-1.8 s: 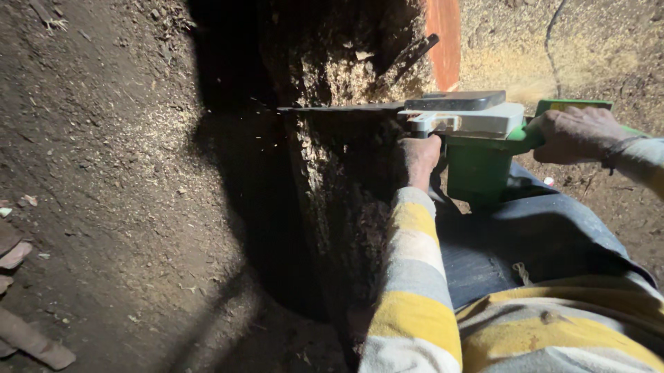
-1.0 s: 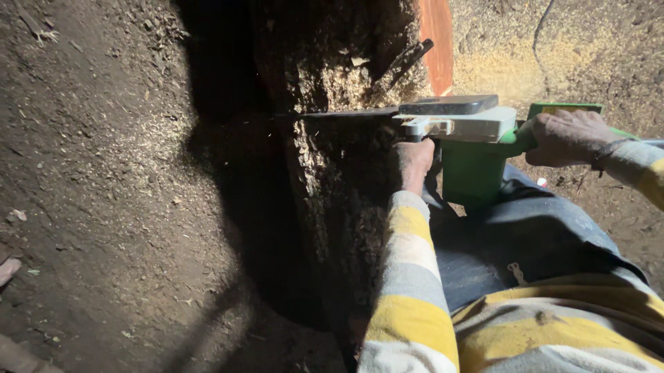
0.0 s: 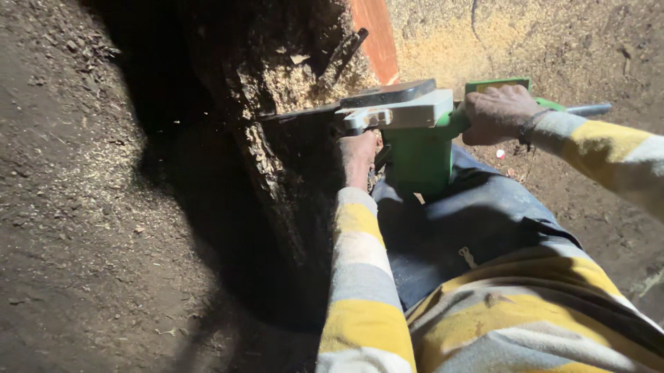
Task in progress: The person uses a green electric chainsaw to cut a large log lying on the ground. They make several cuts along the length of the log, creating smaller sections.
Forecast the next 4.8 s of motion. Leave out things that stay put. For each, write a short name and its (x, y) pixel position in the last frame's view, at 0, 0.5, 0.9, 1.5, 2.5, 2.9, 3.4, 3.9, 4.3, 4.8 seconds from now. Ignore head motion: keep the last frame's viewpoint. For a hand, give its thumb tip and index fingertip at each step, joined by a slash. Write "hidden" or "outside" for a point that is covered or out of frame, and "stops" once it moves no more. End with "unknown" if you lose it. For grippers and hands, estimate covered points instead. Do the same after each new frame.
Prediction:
green electric chainsaw: (410, 124) (410, 123) (405, 120) (398, 115) (400, 123) (399, 123) (397, 123) (394, 124) stops
left hand: (374, 137)/(374, 146) (369, 133)/(372, 143) (363, 126)/(366, 132) (350, 113)/(334, 121) (358, 123)/(345, 132) (353, 127)/(347, 134) (349, 123)/(346, 131) (348, 125)/(343, 132) (348, 126)/(340, 134) (349, 128)/(337, 136)
right hand: (469, 136)/(478, 122) (467, 137)/(473, 116) (467, 138)/(469, 124) (459, 128)/(462, 116) (462, 132)/(470, 119) (462, 133)/(468, 118) (459, 134)/(465, 117) (456, 137)/(462, 119) (454, 137)/(460, 121) (448, 139)/(457, 118)

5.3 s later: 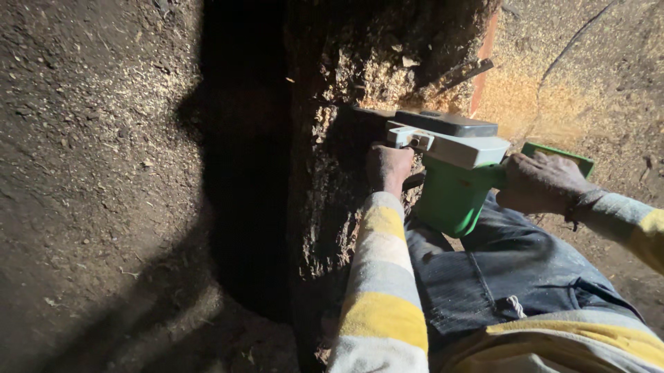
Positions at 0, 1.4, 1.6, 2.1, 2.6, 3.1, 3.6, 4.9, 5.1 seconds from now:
green electric chainsaw: (450, 162) (469, 152) (466, 153) (471, 155) (482, 155) (519, 161) (505, 152) stops
left hand: (405, 148)/(386, 149) (411, 134)/(388, 133) (415, 136)/(401, 132) (423, 131)/(403, 132) (438, 138)/(417, 140) (498, 138)/(470, 135) (487, 144)/(460, 135) (474, 140)/(441, 134) (472, 138)/(440, 136)
right hand: (506, 195)/(515, 185) (524, 175)/(526, 168) (525, 179)/(527, 169) (524, 175)/(530, 161) (547, 169)/(545, 159) (580, 175)/(574, 161) (561, 171)/(549, 151) (553, 182)/(552, 166) (552, 174)/(554, 158)

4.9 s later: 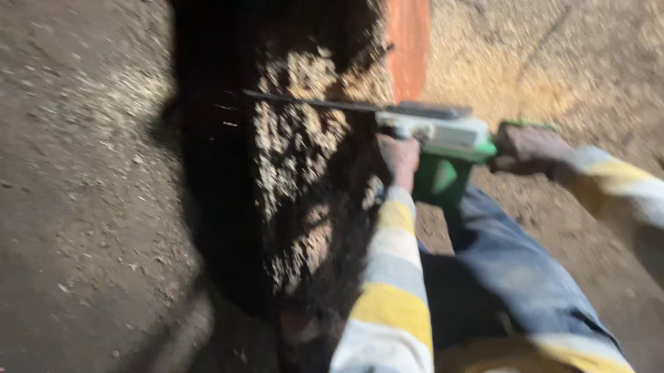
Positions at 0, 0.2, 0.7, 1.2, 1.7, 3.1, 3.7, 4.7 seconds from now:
green electric chainsaw: (438, 143) (438, 141) (438, 140) (438, 139) (435, 140) (434, 141) (434, 142) (409, 124)
left hand: (414, 131)/(384, 126) (410, 128)/(382, 127) (407, 117)/(375, 112) (411, 128)/(389, 124) (402, 130)/(382, 126) (397, 130)/(390, 128) (397, 128)/(395, 124) (372, 97)/(354, 99)
right hand: (491, 171)/(493, 156) (489, 163)/(495, 147) (484, 141)/(499, 128) (488, 162)/(492, 151) (493, 162)/(499, 150) (487, 169)/(495, 154) (487, 169)/(499, 149) (458, 155)/(475, 146)

